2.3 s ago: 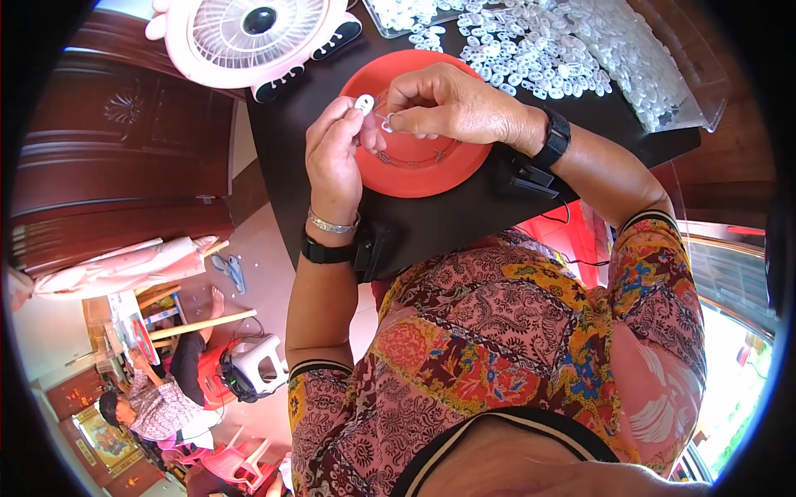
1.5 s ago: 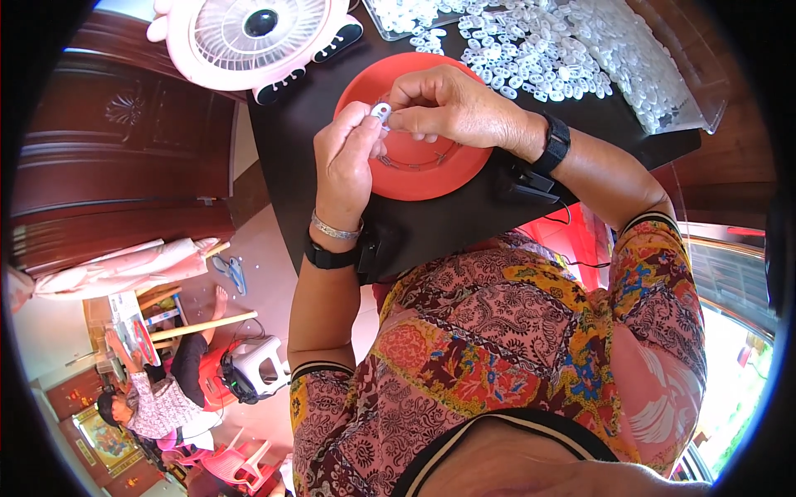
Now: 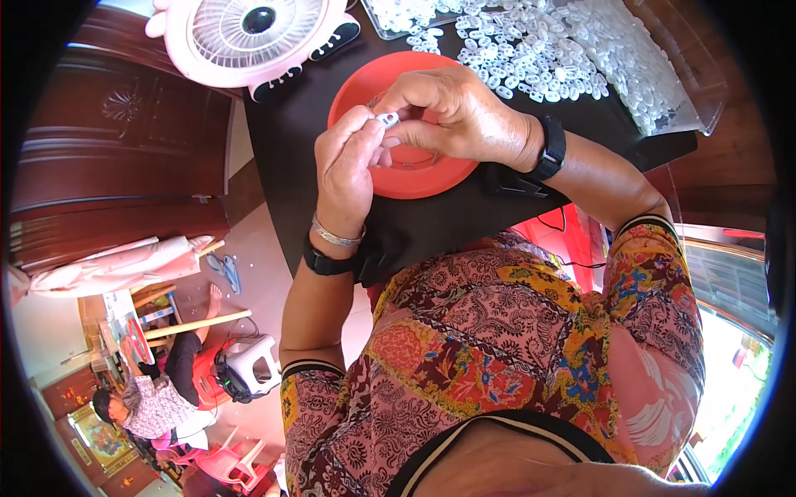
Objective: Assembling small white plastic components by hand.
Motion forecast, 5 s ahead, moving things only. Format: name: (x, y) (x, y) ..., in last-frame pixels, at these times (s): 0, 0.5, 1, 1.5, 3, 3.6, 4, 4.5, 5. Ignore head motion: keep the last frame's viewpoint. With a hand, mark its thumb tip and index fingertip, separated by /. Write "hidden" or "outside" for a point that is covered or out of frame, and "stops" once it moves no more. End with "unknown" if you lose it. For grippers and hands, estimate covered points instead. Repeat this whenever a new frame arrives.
white oval plastic cap: (388, 119) (379, 114) (327, 107) (334, 110) (365, 110) (357, 104) (369, 105) stops
left hand: (374, 123)/(389, 139) (374, 116)/(382, 130) (316, 108)/(338, 123) (322, 112)/(345, 121) (347, 116)/(370, 126) (349, 113)/(371, 112) (363, 115)/(381, 119) (355, 114)/(370, 128) (361, 118)/(372, 130)
right hand: (392, 140)/(391, 119) (391, 127)/(374, 109) (389, 138)/(369, 125) (387, 130)/(379, 125) (389, 124)/(390, 127) (390, 136)/(393, 135) (387, 126)/(385, 129) (387, 111)/(392, 119) (388, 115)/(390, 123)

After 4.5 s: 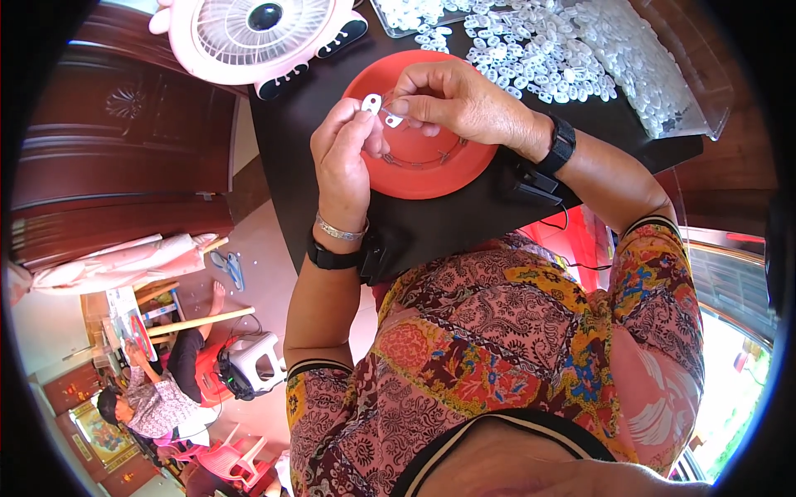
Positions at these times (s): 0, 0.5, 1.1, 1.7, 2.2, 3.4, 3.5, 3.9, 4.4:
white oval plastic cap: (371, 104) (375, 107) (375, 108) (382, 110) (384, 110) (394, 115) (394, 116) (392, 112) (392, 110)
left hand: (363, 111)/(378, 125) (369, 115)/(379, 127) (365, 114)/(378, 132) (374, 120)/(381, 132) (376, 121)/(382, 134) (379, 116)/(397, 129) (378, 115)/(397, 129) (382, 118)/(390, 135) (380, 111)/(387, 132)
right hand: (395, 108)/(400, 116) (396, 113)/(398, 120) (396, 114)/(396, 120) (395, 112)/(401, 119) (397, 120)/(383, 109) (400, 140)/(393, 117) (400, 142)/(391, 120) (401, 138)/(382, 116) (402, 138)/(378, 110)

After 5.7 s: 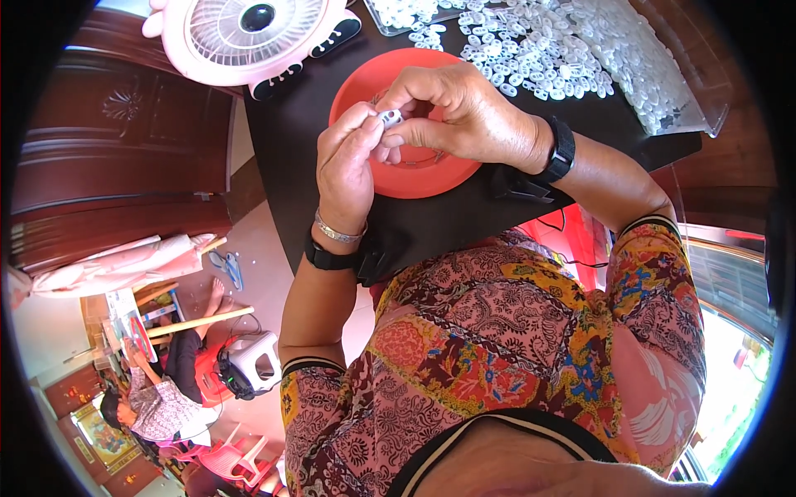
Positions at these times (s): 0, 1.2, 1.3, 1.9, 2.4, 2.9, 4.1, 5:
white oval plastic cap: (389, 118) (370, 117) (370, 120) hidden hidden hidden hidden hidden
small white plastic insert: hidden hidden hidden hidden hidden (433, 60) (369, 115) (349, 110)
left hand: (369, 115)/(391, 133) (358, 117)/(380, 128) (356, 121)/(376, 135) (344, 116)/(365, 133) (352, 116)/(367, 132) (363, 119)/(377, 130) (370, 117)/(381, 127) (348, 114)/(358, 128)
right hand: (393, 139)/(389, 122) (384, 142)/(371, 124) (382, 144)/(371, 132) unknown

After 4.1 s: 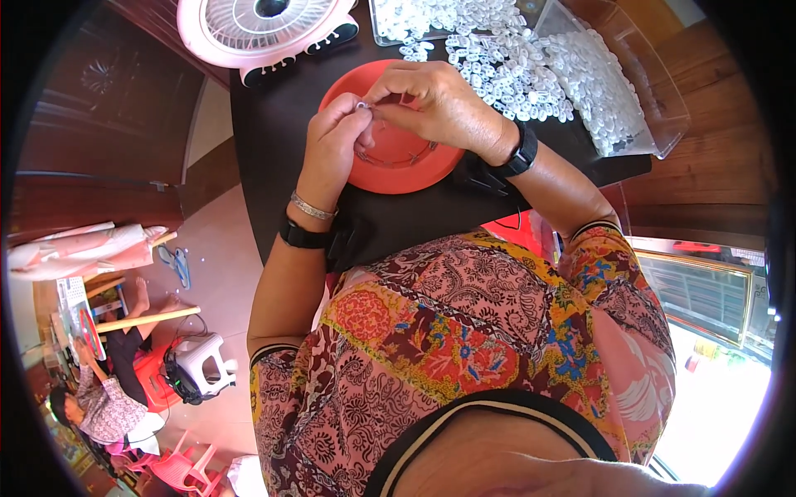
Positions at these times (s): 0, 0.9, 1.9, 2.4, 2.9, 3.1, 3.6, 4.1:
small white plastic insert: (362, 106) (344, 99) (368, 109) (374, 115) (369, 120) (365, 114) stops
left hand: (362, 109)/(370, 120) (343, 102)/(349, 117) (367, 114)/(375, 125) (371, 120)/(381, 129) (372, 122)/(378, 137) (365, 117)/(373, 129) stops
right hand: (382, 107)/(375, 98) (392, 126)/(389, 119) (394, 87)/(385, 91) (380, 102)/(379, 112) (380, 114)/(382, 119) (416, 66)/(414, 66) (451, 59)/(444, 54) (399, 77)/(389, 74)

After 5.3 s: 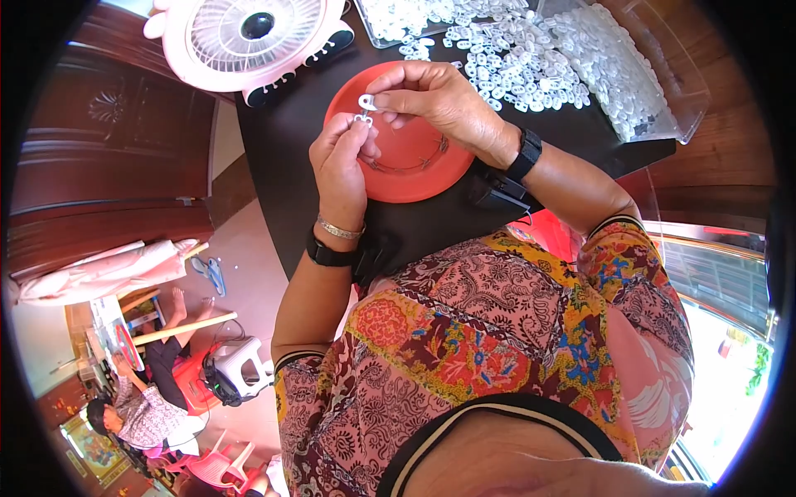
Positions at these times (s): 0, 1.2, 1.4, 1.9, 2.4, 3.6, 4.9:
small white plastic insert: (363, 119) (367, 120) (362, 118) (368, 126) (373, 123) (383, 109) hidden
white oval plastic cap: (368, 102) (366, 112) (365, 109) (367, 118) (373, 118) (383, 107) hidden
left hand: (359, 122)/(371, 131) (365, 120)/(375, 132) (361, 121)/(374, 126) (356, 118)/(378, 119) (351, 114)/(376, 119) (355, 123)/(377, 124) (354, 111)/(370, 114)
right hand: (379, 100)/(371, 97) (378, 115)/(370, 110) (377, 123)/(367, 108) (377, 134)/(367, 117) (377, 135)/(368, 113) (393, 110)/(388, 92) (459, 56)/(457, 54)

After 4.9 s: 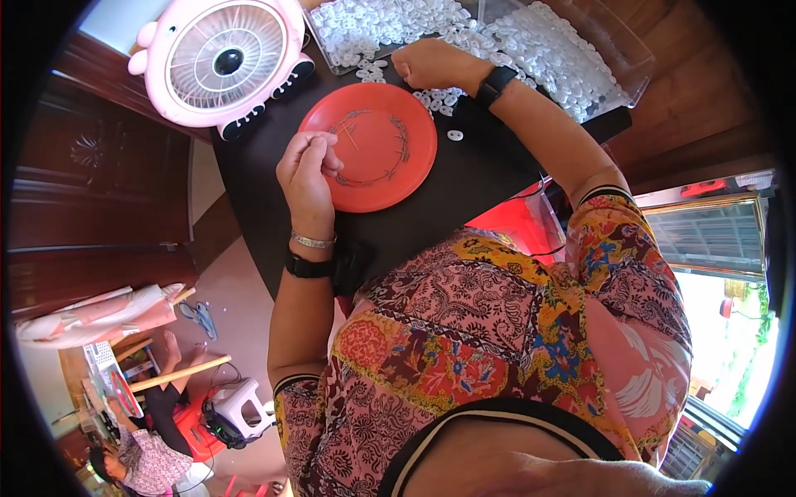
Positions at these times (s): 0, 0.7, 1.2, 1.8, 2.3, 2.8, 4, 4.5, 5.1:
small white plastic insert: hidden (317, 131) (317, 137) (319, 138) (333, 141) (342, 149) (349, 153) (352, 154) (334, 147)
left hand: (318, 138)/(334, 139) (312, 135)/(333, 134) (314, 138)/(327, 144) (315, 142)/(326, 149) (330, 145)/(342, 152) (342, 153)/(349, 162) (345, 158)/(353, 166) (348, 158)/(352, 171) (334, 151)/(343, 160)
right hand: (413, 74)/(411, 73) (328, 131)/(323, 129) (364, 145)/(356, 141) (393, 170)/(384, 168) (358, 127)/(357, 130) (356, 128)/(356, 133) unknown

